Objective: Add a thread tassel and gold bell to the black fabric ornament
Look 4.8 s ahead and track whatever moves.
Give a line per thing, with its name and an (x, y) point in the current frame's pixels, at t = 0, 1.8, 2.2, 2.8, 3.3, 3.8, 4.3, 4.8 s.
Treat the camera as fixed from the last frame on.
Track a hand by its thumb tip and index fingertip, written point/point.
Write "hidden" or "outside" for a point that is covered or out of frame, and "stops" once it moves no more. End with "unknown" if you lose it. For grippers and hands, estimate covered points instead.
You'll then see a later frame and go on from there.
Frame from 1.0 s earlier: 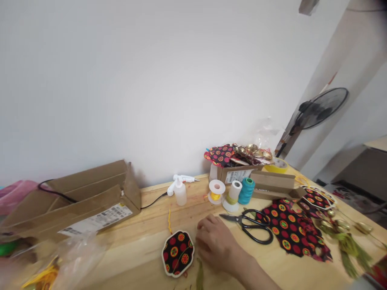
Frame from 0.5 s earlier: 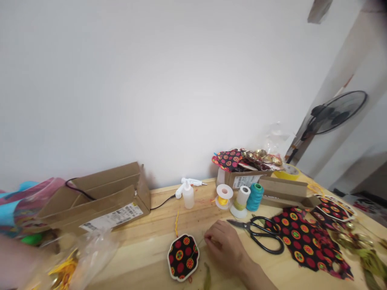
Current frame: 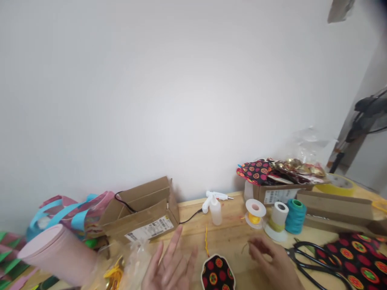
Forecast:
black patterned fabric ornament: (218, 275) (218, 275) (226, 285) (222, 286) (221, 282) (223, 288) outside (208, 267)
olive green thread strand: (245, 246) hidden hidden hidden hidden hidden (227, 256) (227, 263)
left hand: (167, 243)/(180, 231) outside/(215, 263) (226, 268)/(230, 276) (215, 257)/(216, 252) (199, 252)/(212, 248) (224, 268)/(222, 247) outside/(232, 272) (201, 268)/(210, 246)
right hand: (251, 244)/(250, 247) (236, 255)/(229, 253) (244, 241)/(238, 236) (219, 255)/(215, 264) (229, 247)/(229, 258) (227, 257)/(228, 265) (229, 250)/(231, 255) unknown

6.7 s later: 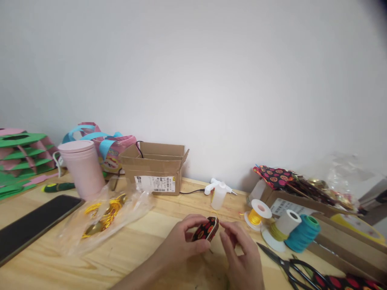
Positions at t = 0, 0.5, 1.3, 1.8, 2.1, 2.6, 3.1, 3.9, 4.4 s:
black patterned fabric ornament: (206, 230) (195, 218) (198, 218) (195, 215) (195, 214) (207, 231) (210, 234) (212, 228) (214, 231)
olive green thread strand: (212, 249) (202, 253) hidden hidden hidden (216, 240) (215, 242) hidden hidden
left hand: (209, 242)/(210, 222) (186, 208)/(197, 205) (186, 206)/(203, 208) (184, 205)/(199, 205) (183, 205)/(193, 202) (197, 221)/(211, 214) (202, 229)/(212, 218) (211, 235)/(219, 226) (209, 230)/(223, 234)
right hand: (223, 232)/(217, 226) (215, 246)/(212, 252) (217, 231)/(215, 237) (202, 243)/(199, 237) (209, 235)/(204, 242) (219, 244)/(213, 245) (222, 248)/(216, 247) (217, 240)/(212, 239) (214, 240)/(207, 241)

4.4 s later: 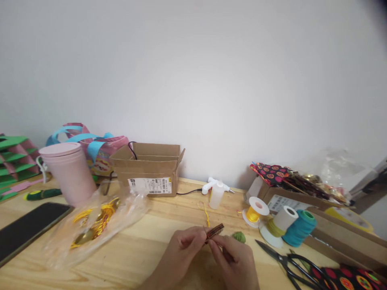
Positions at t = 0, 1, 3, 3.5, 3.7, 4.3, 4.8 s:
black patterned fabric ornament: (213, 233) (212, 232) (217, 232) (210, 242) (205, 258) (177, 243) (173, 252)
olive green thread strand: hidden hidden hidden hidden (221, 219) (203, 239) (211, 240)
left hand: (208, 232)/(222, 235) (207, 234)/(215, 236) (214, 238)/(210, 243) (217, 247)/(223, 233) (215, 244)/(216, 243) (194, 250)/(186, 256) (184, 251)/(175, 258)
right hand: (213, 242)/(206, 243) (209, 242)/(202, 242) (206, 241)/(200, 242) (213, 232)/(206, 238) (215, 223)/(212, 236) (218, 229)/(214, 232) (256, 225)/(249, 223)

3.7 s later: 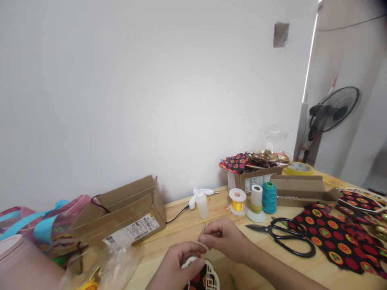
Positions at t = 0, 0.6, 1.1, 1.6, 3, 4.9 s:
black patterned fabric ornament: (201, 276) (176, 278) (176, 289) outside (171, 285) (192, 285)
black scissors: (282, 234) (282, 234) (282, 234) (276, 236) (226, 249) (222, 248)
olive green thread strand: (204, 231) (200, 257) (208, 253) (208, 258) (198, 259) (203, 255)
left hand: (206, 258)/(208, 255) (193, 274)/(190, 285) (189, 280)/outside (190, 276)/outside (185, 258)/(189, 266) (197, 260)/(203, 276)
right hand: (200, 237)/(201, 251) (210, 239)/(208, 243) (237, 217)/(232, 218) (289, 240)/(275, 230) (214, 257)/(213, 243) (208, 248)/(204, 235)

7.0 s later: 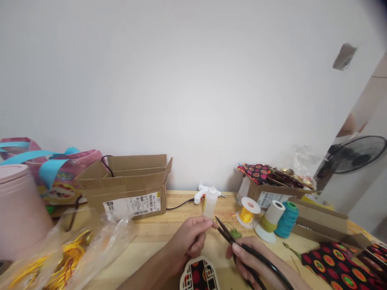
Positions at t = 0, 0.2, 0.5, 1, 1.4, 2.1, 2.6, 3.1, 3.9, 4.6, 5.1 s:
black patterned fabric ornament: (198, 276) (201, 278) (201, 279) (192, 271) (218, 271) hidden hidden hidden hidden outside outside
black scissors: (247, 256) (248, 254) (250, 250) (300, 267) (307, 275) stops
olive green thread strand: (220, 230) (220, 230) (220, 226) (205, 215) (223, 224) (201, 251) (198, 253) (198, 256) (201, 263) (217, 266) (226, 280)
left hand: (212, 220)/(217, 228) (216, 223)/(220, 233) (216, 226)/(221, 235) (202, 208)/(206, 214) (225, 223)/(235, 235) (203, 246)/(205, 247) (198, 246)/(202, 248) (199, 248)/(203, 254) (202, 252)/(206, 253) (218, 248)/(234, 265) (226, 237)/(230, 237)

